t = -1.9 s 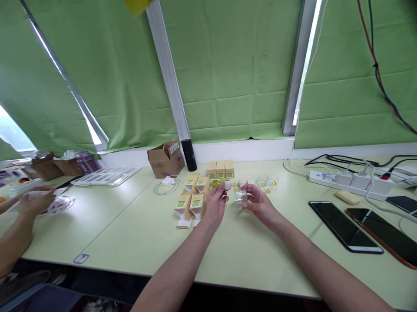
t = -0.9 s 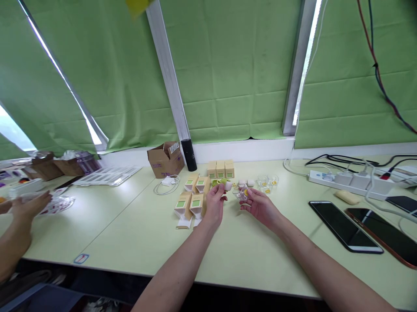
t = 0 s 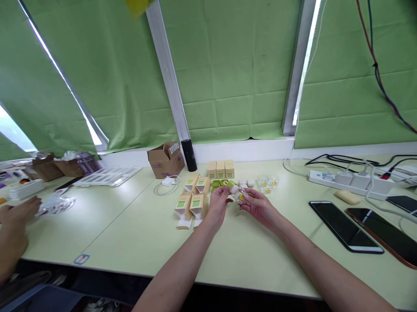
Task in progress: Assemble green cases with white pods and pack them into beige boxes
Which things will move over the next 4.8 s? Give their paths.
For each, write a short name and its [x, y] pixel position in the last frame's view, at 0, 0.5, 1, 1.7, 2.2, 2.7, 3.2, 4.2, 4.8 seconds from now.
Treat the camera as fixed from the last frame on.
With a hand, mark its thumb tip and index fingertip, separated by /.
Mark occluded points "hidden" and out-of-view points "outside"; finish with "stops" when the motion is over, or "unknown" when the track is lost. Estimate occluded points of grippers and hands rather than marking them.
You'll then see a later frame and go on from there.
green case lid with white pod: [233, 187] [234, 188] [235, 189] [237, 188] [239, 189] [239, 187] [239, 186] [239, 186] [243, 184]
clear plastic case base: [240, 196] [240, 196] [240, 196] [240, 196] [240, 195] [241, 192] [239, 190] [240, 190] [245, 188]
left hand: [228, 186]/[230, 191] [230, 187]/[232, 192] [234, 190]/[232, 193] [235, 190]/[232, 192] [236, 191]/[232, 186] [245, 199]/[234, 185] [243, 197]/[234, 184] [241, 196]/[235, 184] [238, 193]/[232, 185]
right hand: [244, 195]/[242, 193] [244, 196]/[242, 192] [244, 196]/[242, 192] [244, 196]/[242, 192] [245, 195]/[244, 190] [245, 194]/[247, 186] [246, 191]/[243, 181] [244, 191]/[242, 181] [253, 186]/[251, 186]

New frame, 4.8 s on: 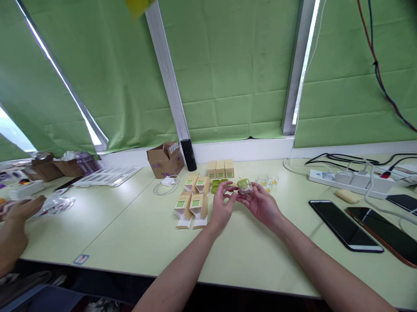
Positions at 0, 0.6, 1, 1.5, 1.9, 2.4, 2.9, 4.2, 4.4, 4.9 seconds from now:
green case lid with white pod: [243, 184] [244, 184] [240, 188] [237, 191] [235, 192] [239, 195] [238, 197] stops
clear plastic case base: [244, 187] [245, 187] [243, 190] [241, 189] [238, 190] [241, 190] [239, 202] [237, 207] stops
left hand: [238, 192]/[232, 184] [237, 190]/[234, 187] [242, 193]/[235, 183] [244, 199]/[237, 185] [241, 200]/[233, 186] [235, 200]/[239, 187] [238, 205]/[239, 192] [207, 211]/[200, 199] [208, 214]/[203, 202] [204, 213]/[201, 196]

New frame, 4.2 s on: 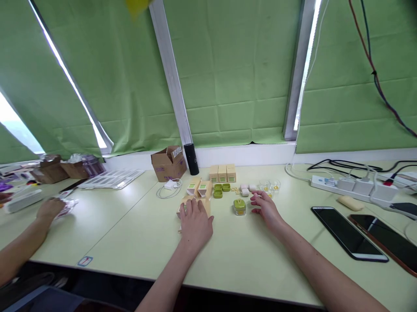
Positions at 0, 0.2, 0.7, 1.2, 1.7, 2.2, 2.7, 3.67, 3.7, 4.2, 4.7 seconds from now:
beige box with green label: [204, 205] [207, 208] [208, 206] [237, 185] [247, 183] [236, 197] [235, 202] [227, 188] [227, 188] [234, 192] [236, 192]
left hand: [209, 216]/[203, 203] [210, 218]/[205, 206] [206, 218]/[204, 200] [234, 199]/[234, 188] [241, 198]/[236, 181] [225, 200]/[232, 198] [226, 202]/[231, 204] [227, 194]/[225, 184] stops
right hand: [251, 193]/[253, 194] [251, 193]/[253, 194] [251, 192]/[252, 192] [239, 201]/[240, 190] [248, 196]/[245, 186] [246, 209]/[250, 187] [244, 205]/[249, 190] [242, 205]/[246, 189] [242, 205]/[246, 189] [241, 206]/[240, 190] [246, 201]/[241, 190]

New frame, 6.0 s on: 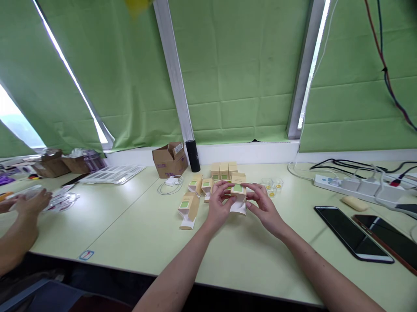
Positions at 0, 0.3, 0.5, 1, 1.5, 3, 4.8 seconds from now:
left hand: [236, 197]/[234, 186] [237, 198]/[235, 187] [238, 198]/[235, 187] [239, 199]/[236, 189] [240, 200]/[237, 190] [247, 210]/[239, 185] [238, 198]/[232, 188]

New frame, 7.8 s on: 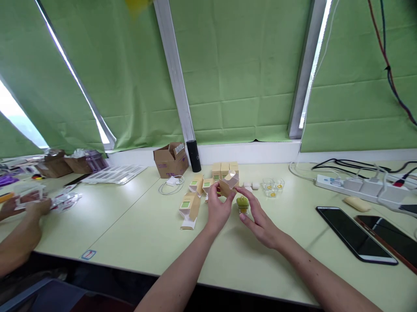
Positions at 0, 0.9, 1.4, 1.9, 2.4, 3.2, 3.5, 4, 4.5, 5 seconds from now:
green case lid with white pod: [242, 202] [246, 201] [249, 200] [250, 200] [259, 186] [253, 186] [256, 186] [257, 187] [252, 190] [246, 198]
clear plastic case base: [243, 210] [245, 208] [249, 207] [250, 207] [255, 191] [250, 190] [252, 191] [254, 192] [250, 197] [246, 205]
beige box with green label: [227, 186] [230, 198] [235, 202] [235, 202] [237, 205] [244, 211] stops
left hand: [233, 191]/[222, 183] [227, 203]/[226, 190] [230, 199]/[227, 190] [228, 194]/[233, 190] [230, 196]/[233, 186] [238, 200]/[238, 186] [236, 201]/[238, 186] [231, 208]/[237, 188] stops
right hand: [241, 213]/[238, 190] [249, 208]/[246, 193] [251, 207]/[249, 196] [252, 205]/[250, 196] [255, 188]/[257, 186] [253, 191]/[251, 182] [254, 190]/[253, 183] [255, 189]/[254, 184] [251, 194]/[250, 186] [249, 205]/[247, 198]

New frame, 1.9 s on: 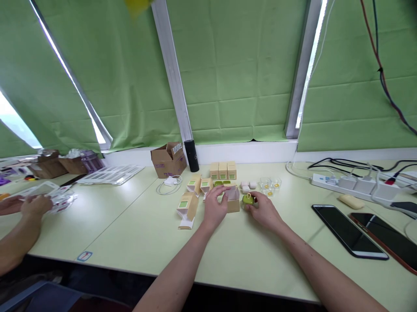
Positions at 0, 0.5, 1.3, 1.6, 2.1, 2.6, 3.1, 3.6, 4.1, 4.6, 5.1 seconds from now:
green case lid with white pod: [248, 199] [256, 185] [250, 185] [253, 185] [254, 186] [249, 189] [244, 197] [241, 203] stops
clear plastic case base: [247, 206] [252, 191] [247, 189] [249, 190] [251, 191] [247, 196] [243, 204] hidden hidden hidden hidden
beige box with green label: [233, 201] [234, 205] [241, 210] stops
left hand: [226, 194]/[231, 189] [228, 196]/[230, 185] [235, 200]/[236, 185] [234, 200]/[235, 186] [228, 207]/[234, 187] stops
right hand: [249, 205]/[247, 195] [252, 188]/[254, 186] [250, 190]/[248, 182] [251, 189]/[250, 182] [252, 188]/[251, 184] [248, 193]/[247, 185] [246, 205]/[244, 197] [245, 200]/[243, 203] [242, 201]/[241, 205] [242, 202]/[239, 205] [253, 195]/[248, 193]

